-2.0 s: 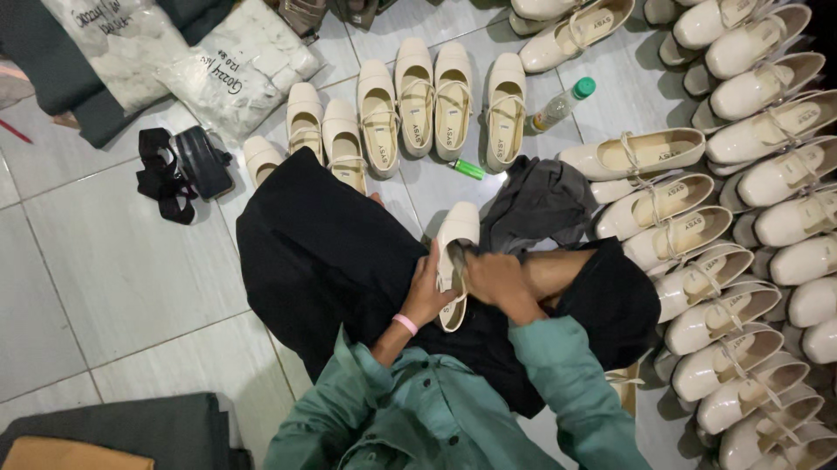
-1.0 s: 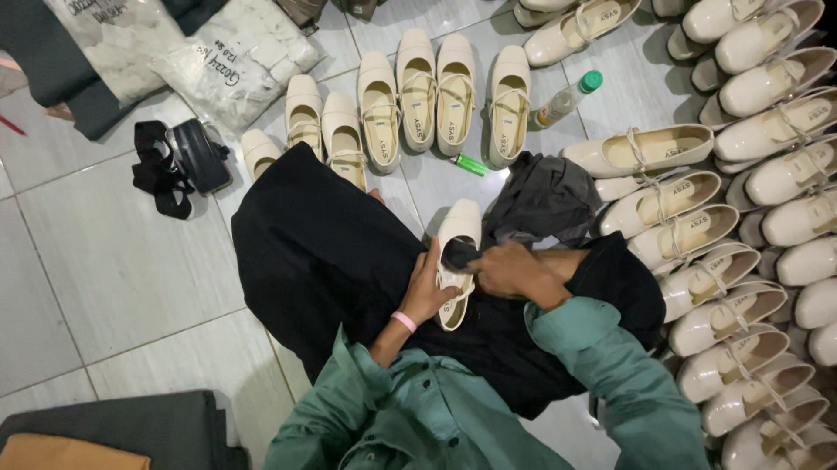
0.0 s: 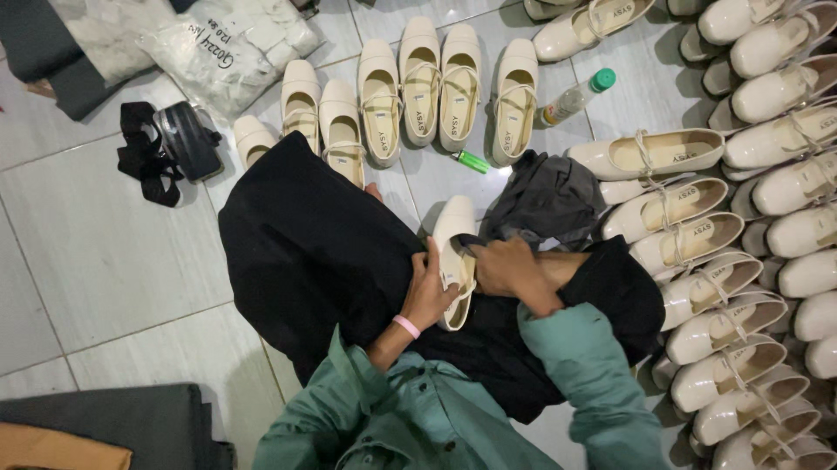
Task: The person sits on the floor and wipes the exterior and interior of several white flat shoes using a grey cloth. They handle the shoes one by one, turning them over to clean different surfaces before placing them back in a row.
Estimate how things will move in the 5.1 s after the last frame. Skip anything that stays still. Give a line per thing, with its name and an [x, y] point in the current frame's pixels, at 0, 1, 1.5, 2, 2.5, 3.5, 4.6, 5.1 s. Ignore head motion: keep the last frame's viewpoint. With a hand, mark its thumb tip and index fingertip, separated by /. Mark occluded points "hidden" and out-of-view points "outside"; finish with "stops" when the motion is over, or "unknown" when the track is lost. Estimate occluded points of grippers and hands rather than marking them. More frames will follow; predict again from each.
white flat shoe: [454, 261] [455, 258] [456, 256] [453, 260] [446, 240] [429, 206] [412, 183] [412, 183]
grey cloth: [541, 204] [547, 202] [542, 198] [543, 202] [551, 198] [545, 197] [571, 168] [627, 189]
small clear bottle with green cap: [575, 98] [575, 98] [575, 98] [575, 98] [575, 98] [575, 98] [599, 85] [754, 145]
left hand: [457, 287]/[426, 237] [452, 277]/[430, 237] [448, 281]/[432, 234] [448, 282]/[435, 236] [439, 252]/[425, 224] [427, 207]/[399, 193] [504, 197]/[496, 175] [510, 131]/[503, 118]
right hand: [481, 272]/[480, 256] [553, 233]/[553, 246] [468, 262]/[472, 252] [466, 268]/[464, 256] [561, 215]/[557, 234] [550, 206]/[545, 227] [586, 85]/[597, 105] [789, 179]/[765, 173]

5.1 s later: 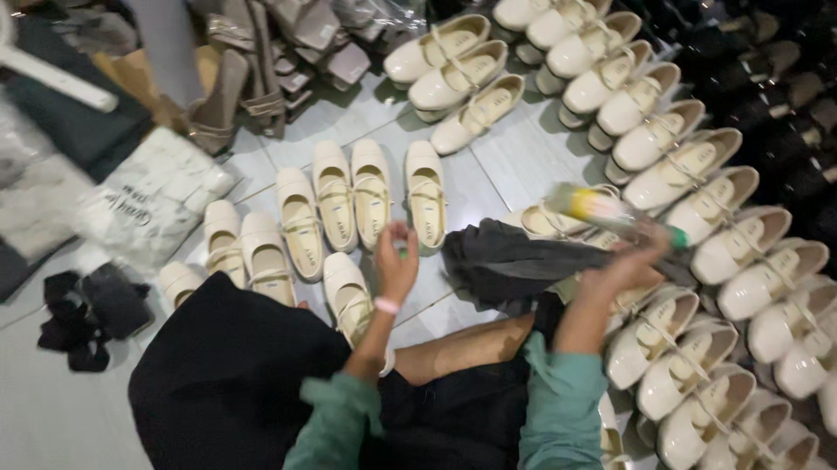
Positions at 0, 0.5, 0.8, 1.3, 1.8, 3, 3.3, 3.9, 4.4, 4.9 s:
white flat shoe: [477, 114] [485, 111] [479, 115] [332, 288] [354, 443] [325, 424] [327, 428] [354, 400] [342, 395] [315, 356]
grey cloth: [536, 264] [612, 325] [600, 314] [567, 261] [533, 293] [416, 366] [418, 367] [415, 363] [419, 367] [418, 361]
small clear bottle with green cap: [612, 215] [796, 437] [752, 399] [528, 198] [471, 225] stops
left hand: [414, 235]/[405, 225] [471, 154]/[441, 114] [462, 151]/[441, 133] [297, 239]/[283, 220] [353, 396]/[360, 364] [304, 375]/[372, 394] [306, 374]/[375, 390] [335, 362]/[381, 358] [352, 361]/[322, 327] [369, 428]/[319, 354]
right hand: [660, 235]/[644, 231] [792, 437]/[794, 419] [816, 426]/[796, 391] [546, 195]/[560, 190] [504, 217]/[513, 228] [394, 415]/[405, 376] [413, 415]/[420, 398] [402, 405]/[408, 364] [351, 443]/[363, 379] [394, 371]/[389, 364]

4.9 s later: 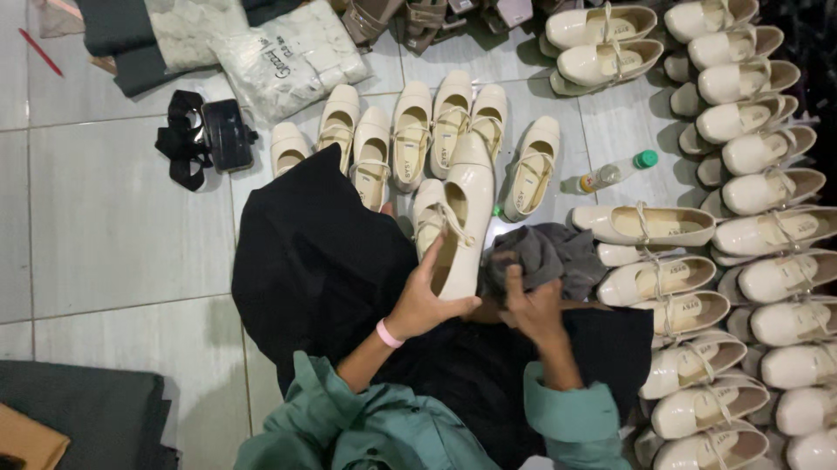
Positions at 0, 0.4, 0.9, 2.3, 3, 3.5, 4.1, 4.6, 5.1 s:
white flat shoe: [464, 219] [464, 229] [472, 231] [495, 241] [505, 254] [502, 251] [472, 310] [464, 308] [450, 306]
grey cloth: [543, 261] [534, 265] [532, 253] [552, 240] [559, 253] [557, 253] [566, 262] [553, 262] [548, 261]
left hand: [476, 303]/[446, 231] [466, 304]/[467, 271] [471, 323]/[473, 273] [473, 331]/[487, 300] [468, 323]/[498, 303] [466, 326]/[497, 305] [457, 303]/[485, 255] [450, 287]/[478, 264] [412, 258]/[489, 289]
right hand: [510, 267]/[504, 262] [500, 303]/[503, 288] [515, 303]/[503, 281] [556, 255]/[565, 247] [556, 276]/[568, 265] [536, 288]/[564, 282] [509, 281]/[534, 251] [508, 288]/[520, 258] [511, 292]/[521, 285]

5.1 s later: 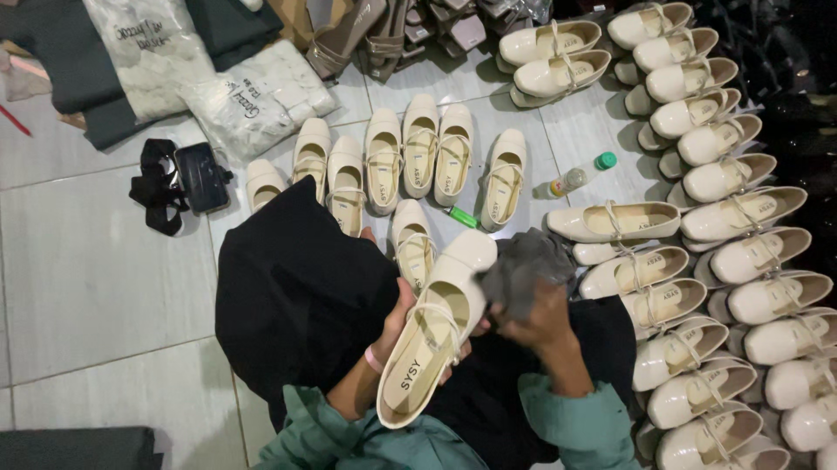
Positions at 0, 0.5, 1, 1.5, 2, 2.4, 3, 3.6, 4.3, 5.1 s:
white flat shoe: [435, 328] [452, 323] [453, 320] [454, 314] [457, 316] [443, 314] [457, 311] [456, 304] [457, 294] [459, 295]
left hand: [392, 284]/[471, 306] [427, 315]/[449, 260] [456, 317]/[445, 257] [454, 331]/[448, 259] [464, 330]/[456, 261] [421, 285]/[440, 251] [427, 279]/[457, 260] [442, 277]/[456, 258] [442, 279]/[439, 250] [464, 285]/[455, 252]
right hand: [493, 306]/[503, 299] [492, 297]/[505, 266] [497, 288]/[511, 280] [490, 305]/[506, 288] [520, 270]/[513, 254] [470, 314]/[491, 318] [490, 295]/[507, 299] [507, 289]/[510, 284] [483, 328]/[498, 316] [486, 340]/[506, 330]

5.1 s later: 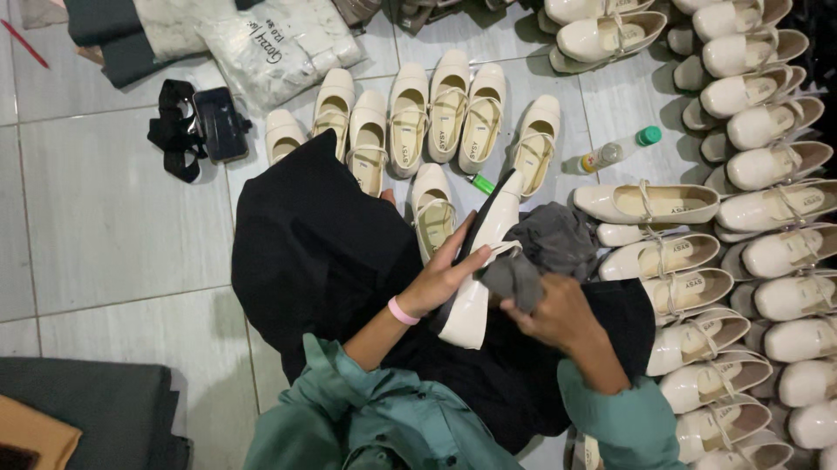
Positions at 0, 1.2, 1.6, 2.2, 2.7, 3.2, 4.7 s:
white flat shoe: [477, 262] [441, 237] [421, 225] [446, 243] [455, 261] [458, 262] [452, 250]
grey cloth: [539, 253] [530, 262] [525, 259] [536, 258] [561, 239] [552, 237] [546, 243]
small clear bottle with green cap: [619, 150] [619, 150] [619, 150] [619, 150] [613, 164] [615, 159] [600, 176]
left hand: [485, 253]/[477, 217] [418, 210]/[450, 211] [392, 220]/[438, 192] [394, 232]/[472, 207] [452, 281]/[485, 250] [457, 292]/[482, 255] [442, 274]/[445, 216]
right hand: [500, 310]/[522, 302] [487, 327]/[515, 286] [471, 316]/[486, 304] [533, 287]/[528, 276] [610, 166]/[641, 179] [612, 154]/[651, 160] [608, 164]/[621, 183]

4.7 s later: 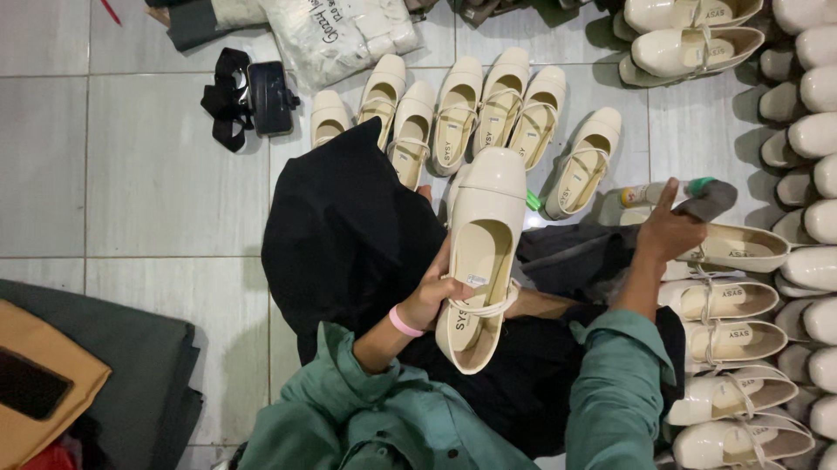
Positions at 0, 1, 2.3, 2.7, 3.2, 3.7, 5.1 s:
white flat shoe: [480, 260] [477, 276] [487, 282] [494, 300] [495, 293] [500, 293] [503, 289]
grey cloth: [585, 256] [565, 280] [583, 269] [578, 259] [571, 257] [569, 255] [576, 261]
left hand: [465, 286]/[479, 221] [470, 305]/[465, 231] [478, 285]/[495, 256] [482, 290]/[495, 261] [477, 285]/[500, 252] [486, 281]/[503, 252] [491, 277]/[507, 248]
right hand: [673, 181]/[684, 203] [530, 308]/[528, 308] [514, 301]/[526, 309] [519, 321]/[531, 329] [519, 325]/[537, 329] [524, 326]/[539, 329] [529, 316]/[540, 316]

